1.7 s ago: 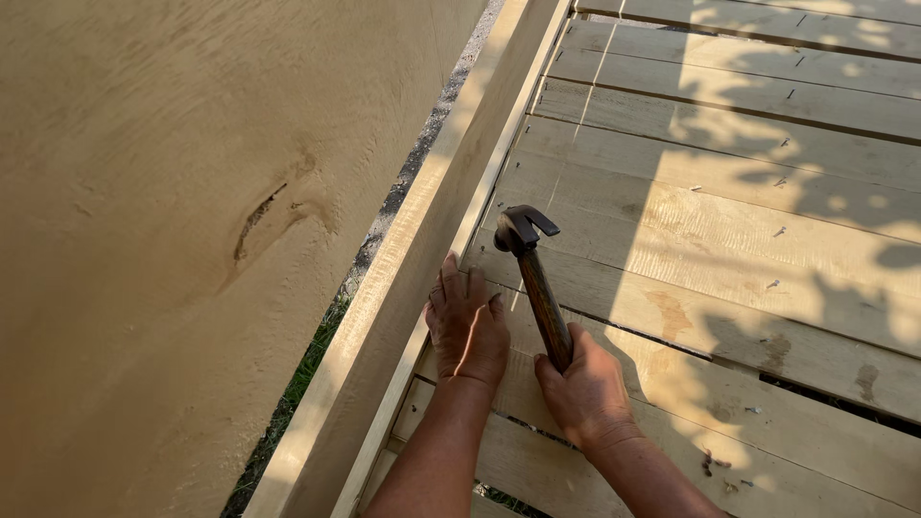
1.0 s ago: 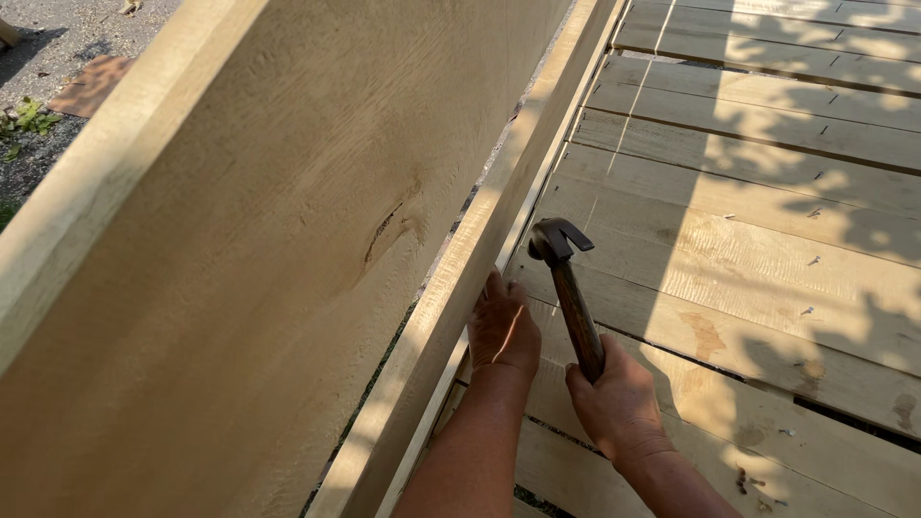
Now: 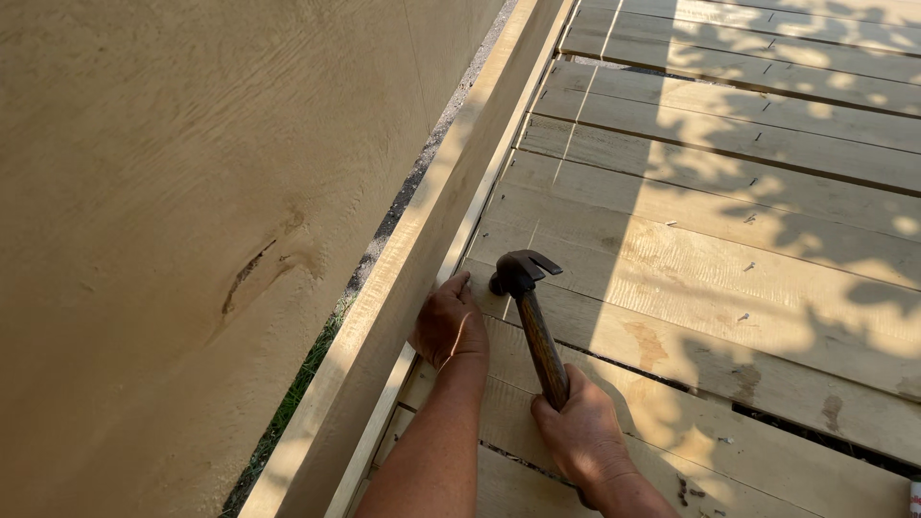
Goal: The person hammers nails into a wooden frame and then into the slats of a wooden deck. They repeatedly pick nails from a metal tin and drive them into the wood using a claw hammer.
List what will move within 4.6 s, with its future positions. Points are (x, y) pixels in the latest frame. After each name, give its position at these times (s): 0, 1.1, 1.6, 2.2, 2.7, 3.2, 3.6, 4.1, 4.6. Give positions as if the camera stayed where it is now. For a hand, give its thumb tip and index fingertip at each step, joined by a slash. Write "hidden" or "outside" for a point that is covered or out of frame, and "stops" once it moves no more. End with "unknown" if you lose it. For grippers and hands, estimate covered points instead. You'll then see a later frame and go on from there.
claw hammer with wooden handle: (538, 338) (535, 335) (521, 320) (571, 319) (551, 347) (554, 317) (592, 326) (568, 340) (563, 305)
left hand: (466, 281)/(464, 272) (460, 321)/(463, 303) (463, 322)/(465, 304) (505, 365)/(497, 314) (529, 376)/(501, 322) (528, 370)/(505, 324) (545, 336)/(534, 281) (555, 360)/(535, 305) (553, 358)/(538, 307)
right hand: (538, 397)/(550, 398) (536, 397)/(551, 395) (530, 382)/(545, 379) (567, 383)/(580, 384) (547, 400)/(561, 386) (558, 380)/(570, 370) (579, 385)/(585, 377) (575, 396)/(580, 382) (573, 356)/(581, 339)

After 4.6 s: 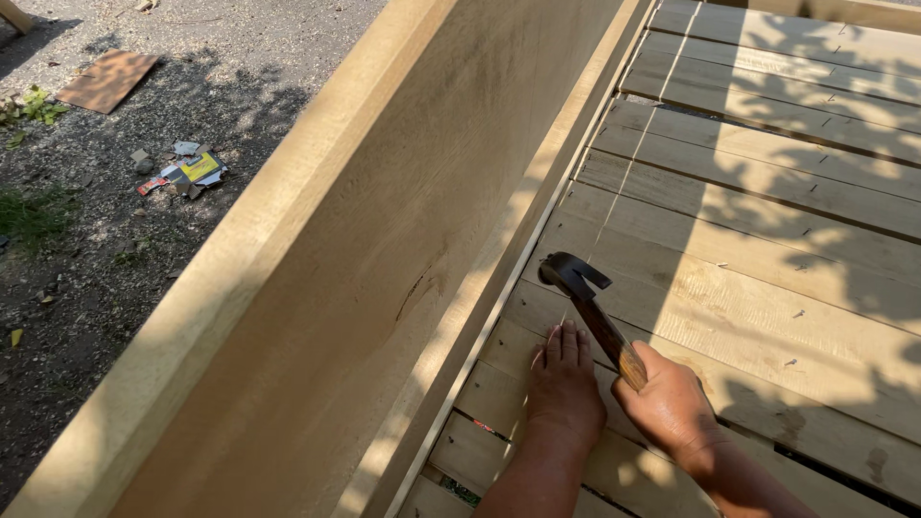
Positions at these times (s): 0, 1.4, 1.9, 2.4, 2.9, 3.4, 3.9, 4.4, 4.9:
claw hammer with wooden handle: (604, 331) (632, 333) (634, 420) outside outside outside outside outside outside
left hand: (589, 381)/(577, 330) (590, 379)/(574, 330) (573, 412)/(557, 357) (644, 517)/(628, 469) outside outside outside outside outside
right hand: (611, 381)/(619, 366) (637, 383)/(643, 378) (613, 479)/(626, 483) outside outside outside outside outside outside

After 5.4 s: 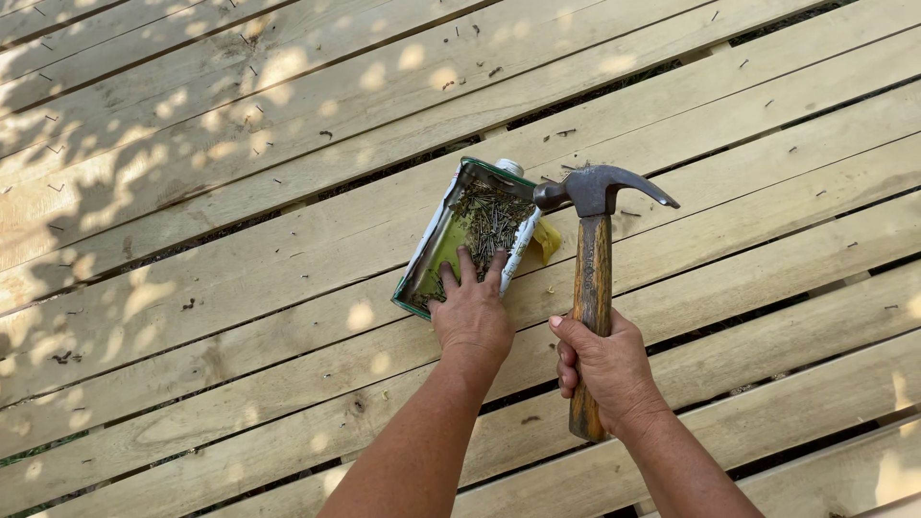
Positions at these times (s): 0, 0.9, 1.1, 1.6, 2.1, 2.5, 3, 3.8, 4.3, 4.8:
claw hammer with wooden handle: (593, 285) (753, 198) (768, 207) (746, 195) (709, 188) (732, 170) (734, 179) (660, 239) (656, 238) (667, 260)
cut-open metal tin of nails: (471, 240) (697, 112) (723, 132) stops
small bunch of loose nails: (573, 173) (573, 173) (573, 173) (573, 173) (563, 181) (553, 192) hidden hidden (557, 156) (655, 131)
left hand: (497, 312)/(502, 250) (656, 182)/(673, 150) (656, 192)/(673, 142) (536, 208)/(532, 181) (581, 219)/(590, 209) (606, 236)/(613, 222) (597, 164)/(602, 153) (551, 193)/(542, 185) (553, 174)/(546, 162) (651, 150)/(652, 144)
right hand: (554, 321)/(565, 329) (688, 243)/(698, 252) (701, 248)/(712, 258) (684, 236)/(693, 247) (657, 234)/(663, 243) (671, 216)/(684, 224) (671, 223)/(680, 234) (625, 281)/(640, 295) (640, 273)/(662, 274) (682, 198)/(714, 158)

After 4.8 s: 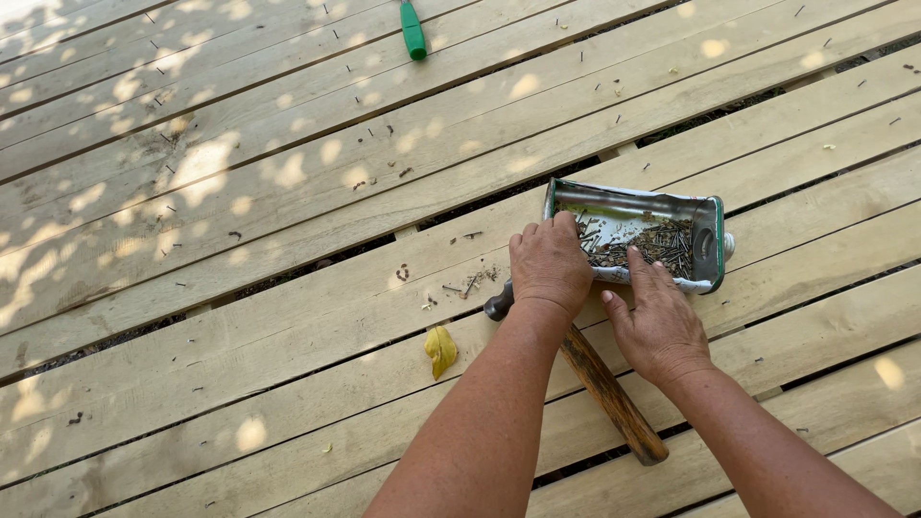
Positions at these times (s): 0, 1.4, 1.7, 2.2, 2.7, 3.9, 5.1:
claw hammer with wooden handle: (590, 368) (590, 368) (590, 368) (590, 368) (590, 368) (590, 368) (561, 355)
small bunch of loose nails: (573, 226) (482, 276) (466, 255) (581, 235) hidden hidden hidden
left hand: (572, 244)/(573, 237) (460, 288)/(457, 281) (465, 264)/(466, 261) (580, 240)/(579, 236) (459, 292)/(460, 288) (497, 299)/(500, 291) (453, 273)/(459, 263)
right hand: (608, 291)/(640, 248) (597, 323)/(624, 258) (598, 328)/(623, 260) (602, 328)/(623, 257) (606, 328)/(628, 259) (598, 318)/(625, 259) (563, 412)/(579, 391)

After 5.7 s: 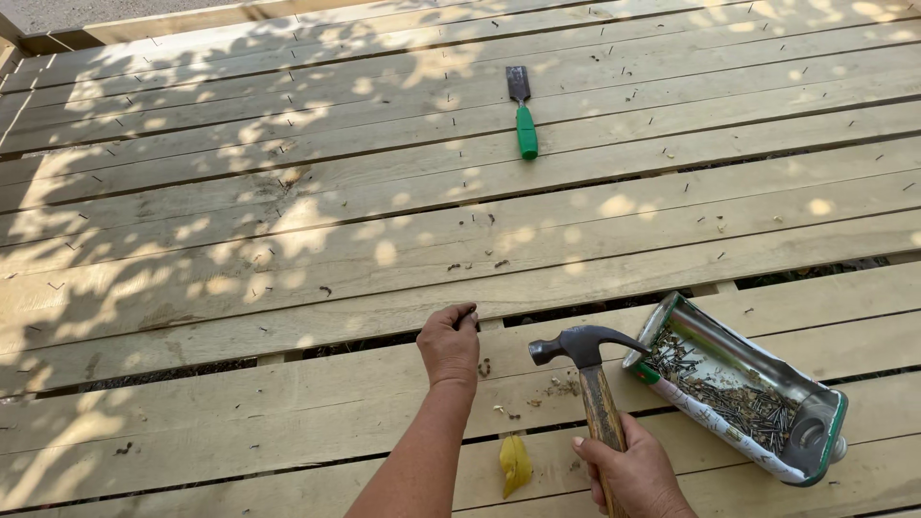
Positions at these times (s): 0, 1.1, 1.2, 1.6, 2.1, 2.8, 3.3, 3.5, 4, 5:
claw hammer with wooden handle: (602, 410) (544, 281) (543, 282) (544, 283) (545, 283) (531, 274) (527, 282) (526, 278) (540, 278) (572, 311)
single steel nail: (472, 315) (476, 258) (483, 265) (484, 258) stops
left hand: (471, 313)/(472, 308) (479, 258)/(476, 260) (486, 262)/(483, 265) (486, 259)/(484, 264) (490, 262)/(488, 263) (490, 263)/(490, 264) (487, 262)/(488, 264) (487, 262)/(488, 263) (484, 264)/(485, 260) (487, 328)/(492, 313)
right hand: (575, 442)/(591, 435) (544, 317)/(562, 311) (546, 317)/(563, 310) (546, 319)/(563, 308) (544, 319)/(560, 307) (526, 305)/(542, 293) (530, 313)/(544, 299) (527, 307)/(541, 295) (538, 309)/(553, 298) (565, 343)/(583, 328)

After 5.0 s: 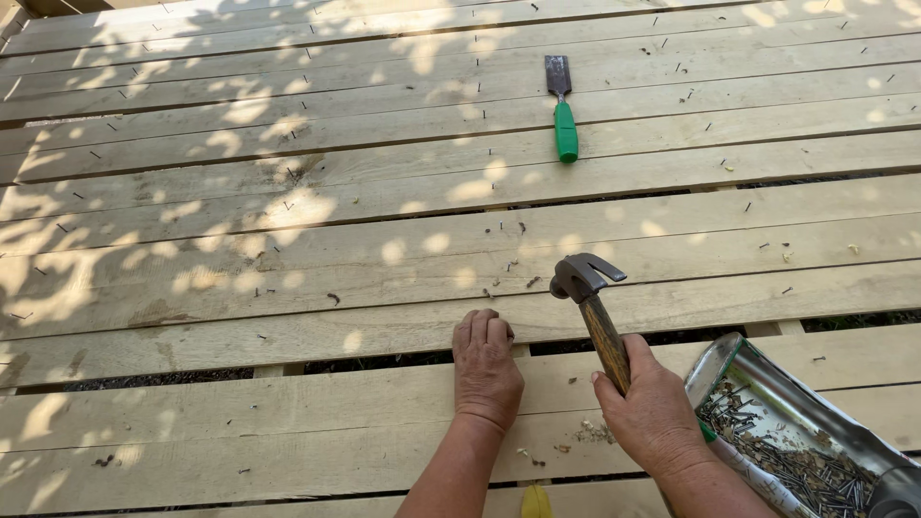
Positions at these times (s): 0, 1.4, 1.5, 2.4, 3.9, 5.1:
claw hammer with wooden handle: (606, 342) (584, 346) (583, 346) (575, 344) (562, 355) (577, 348)
left hand: (505, 349)/(513, 333) (494, 332)/(497, 322) (480, 323)/(479, 300) (516, 312)/(516, 309) (499, 334)/(497, 330) (502, 333)/(501, 330)
right hand: (594, 377)/(614, 360) (574, 374)/(594, 362) (574, 374)/(592, 361) (570, 372)/(587, 361) (551, 381)/(571, 372) (559, 375)/(577, 366)

